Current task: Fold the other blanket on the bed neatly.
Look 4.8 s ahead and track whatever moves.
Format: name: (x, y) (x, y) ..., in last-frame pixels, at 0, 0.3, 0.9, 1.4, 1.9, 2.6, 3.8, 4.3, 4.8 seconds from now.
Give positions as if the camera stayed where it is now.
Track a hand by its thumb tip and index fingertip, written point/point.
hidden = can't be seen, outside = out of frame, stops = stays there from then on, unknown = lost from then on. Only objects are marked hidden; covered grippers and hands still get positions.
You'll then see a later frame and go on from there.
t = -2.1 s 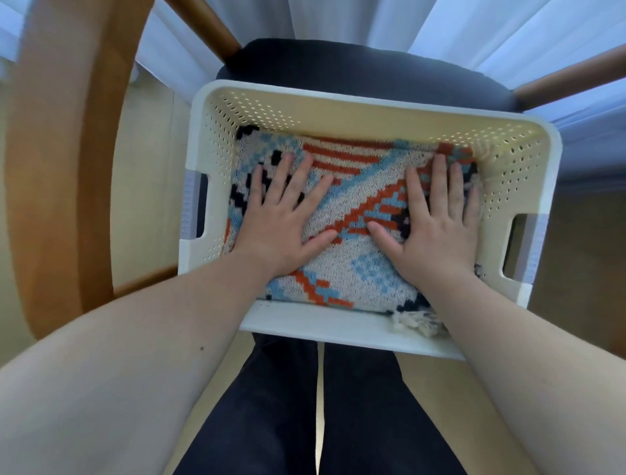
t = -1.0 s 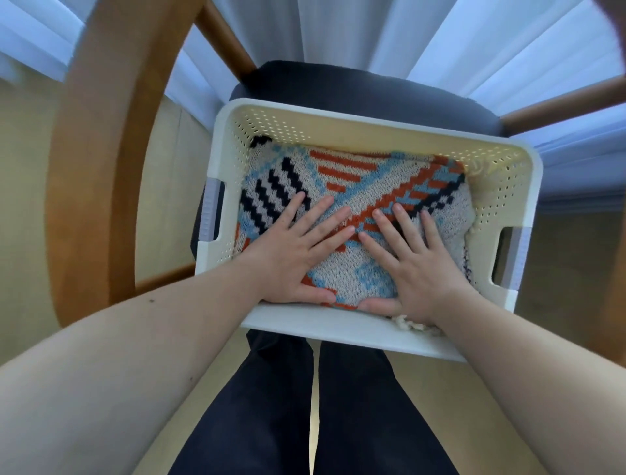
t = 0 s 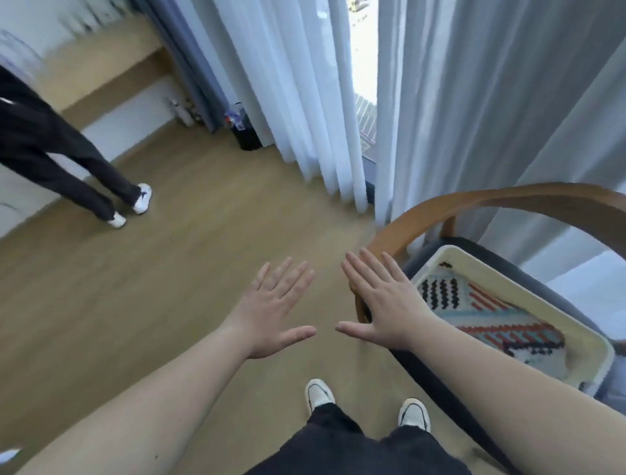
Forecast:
left hand: (315, 325)/(310, 270) (129, 400)/(97, 344) outside outside outside outside outside outside outside
right hand: (334, 323)/(345, 263) (138, 403)/(155, 322) outside outside outside outside outside unknown

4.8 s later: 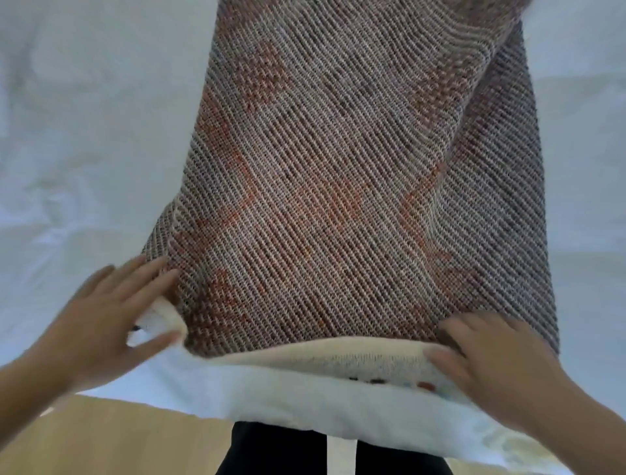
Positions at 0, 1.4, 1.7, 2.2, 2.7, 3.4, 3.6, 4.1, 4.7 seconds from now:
patterned knit blanket with tassels: (357, 147) (343, 202) (343, 202) (343, 202) (343, 202) (343, 202) (343, 202) (366, 222) (340, 209)
left hand: (175, 327)/(173, 279) (303, 321)/(290, 269) (341, 298)/(337, 248) (302, 321)/(297, 276) (406, 355)/(400, 296) (500, 382)/(500, 323) (501, 382)/(503, 324) (514, 408)/(528, 354) (449, 374)/(456, 321)
right hand: (428, 345)/(449, 356) (420, 345)/(467, 304) (392, 312)/(423, 273) (431, 347)/(470, 313) (460, 368)/(503, 334) (503, 386)/(542, 359) (504, 392)/(539, 362) (546, 431)/(583, 390) (456, 386)/(478, 343)

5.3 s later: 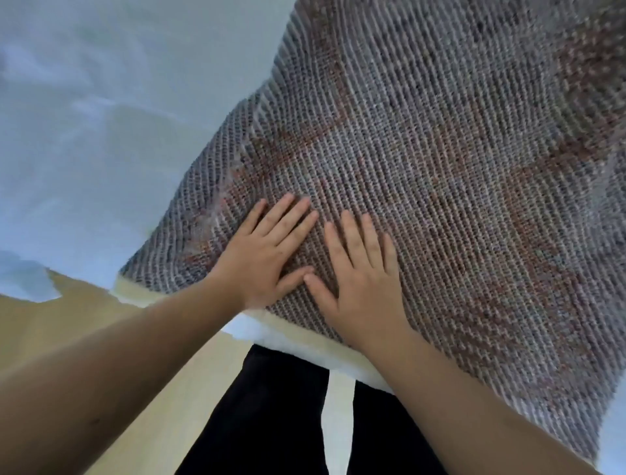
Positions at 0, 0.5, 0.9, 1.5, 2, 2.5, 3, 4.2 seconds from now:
patterned knit blanket with tassels: (430, 166) (430, 166) (386, 125) (320, 84) (320, 84) (500, 39) (454, 79) (419, 126)
left hand: (309, 263)/(310, 211) (203, 216)/(207, 179) (177, 202)/(201, 187) (206, 187)/(214, 144) (301, 49)/(296, 13) (347, 56)/(378, 46) (337, 36)/(318, 53) (360, 184)/(364, 140)
right hand: (311, 270)/(333, 225) (198, 222)/(220, 176) (188, 228)/(207, 183) (198, 257)/(218, 213) (322, 149)/(363, 100) (430, 228)/(463, 201) outside (437, 228)/(470, 196)

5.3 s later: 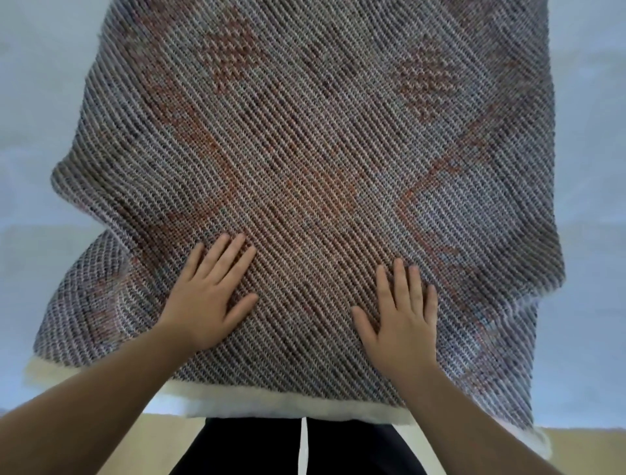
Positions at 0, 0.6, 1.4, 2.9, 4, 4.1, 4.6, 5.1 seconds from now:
patterned knit blanket with tassels: (323, 157) (323, 157) (323, 157) (315, 148) (303, 258) (299, 254) (299, 235) (306, 211)
left hand: (255, 290)/(249, 247) (120, 281)/(91, 246) (99, 331)/(74, 292) (483, 359)/(511, 312) (254, 400)/(271, 351) (255, 394)/(271, 352) (253, 386)/(261, 356) (253, 320)/(239, 335)
right hand: (359, 304)/(384, 267) (161, 295)/(160, 247) (78, 316)/(75, 277) (517, 368)/(526, 335) (332, 408)/(331, 352) (325, 409)/(324, 353) (328, 408)/(328, 356) (347, 342)/(353, 347)

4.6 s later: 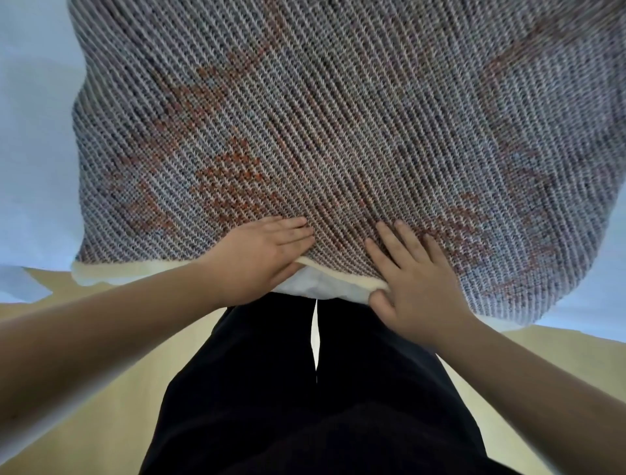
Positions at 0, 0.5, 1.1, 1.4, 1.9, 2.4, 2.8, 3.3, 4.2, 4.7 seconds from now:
patterned knit blanket with tassels: (347, 118) (374, 74) outside outside outside outside outside outside outside outside
left hand: (304, 261)/(305, 238) (310, 193)/(291, 210) outside (338, 12)/outside (298, 26)/outside (331, 38)/outside (335, 46)/outside (200, 10)/outside outside (537, 124)/(540, 91)
right hand: (374, 288)/(373, 245) (406, 226)/(408, 234) outside (466, 61)/(479, 19) (478, 73)/(494, 21) (454, 78)/(490, 31) (429, 77)/(476, 26) (229, 31)/outside (348, 19)/outside (558, 139)/(579, 142)

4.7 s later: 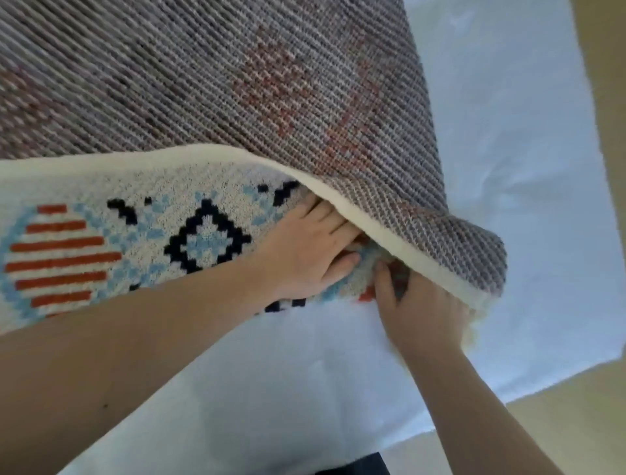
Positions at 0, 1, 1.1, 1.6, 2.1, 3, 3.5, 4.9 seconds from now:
patterned knit blanket with tassels: (205, 127) (181, 109) (181, 109) (181, 109) (181, 109) (246, 151) (254, 153) (160, 124)
left hand: (355, 255)/(352, 216) (364, 164)/(355, 103) (351, 182)/(339, 122) (297, 215)/(284, 156) (282, 236)/(267, 175) (401, 288)/(402, 223) (380, 309)/(385, 253) (4, 221)/outside
right hand: (380, 261)/(406, 248) (386, 137)/(413, 85) (381, 139)/(406, 90) (345, 212)/(369, 162) (335, 243)/(364, 189) (485, 262)/(479, 229) (427, 294)/(444, 249) (190, 219)/(204, 159)

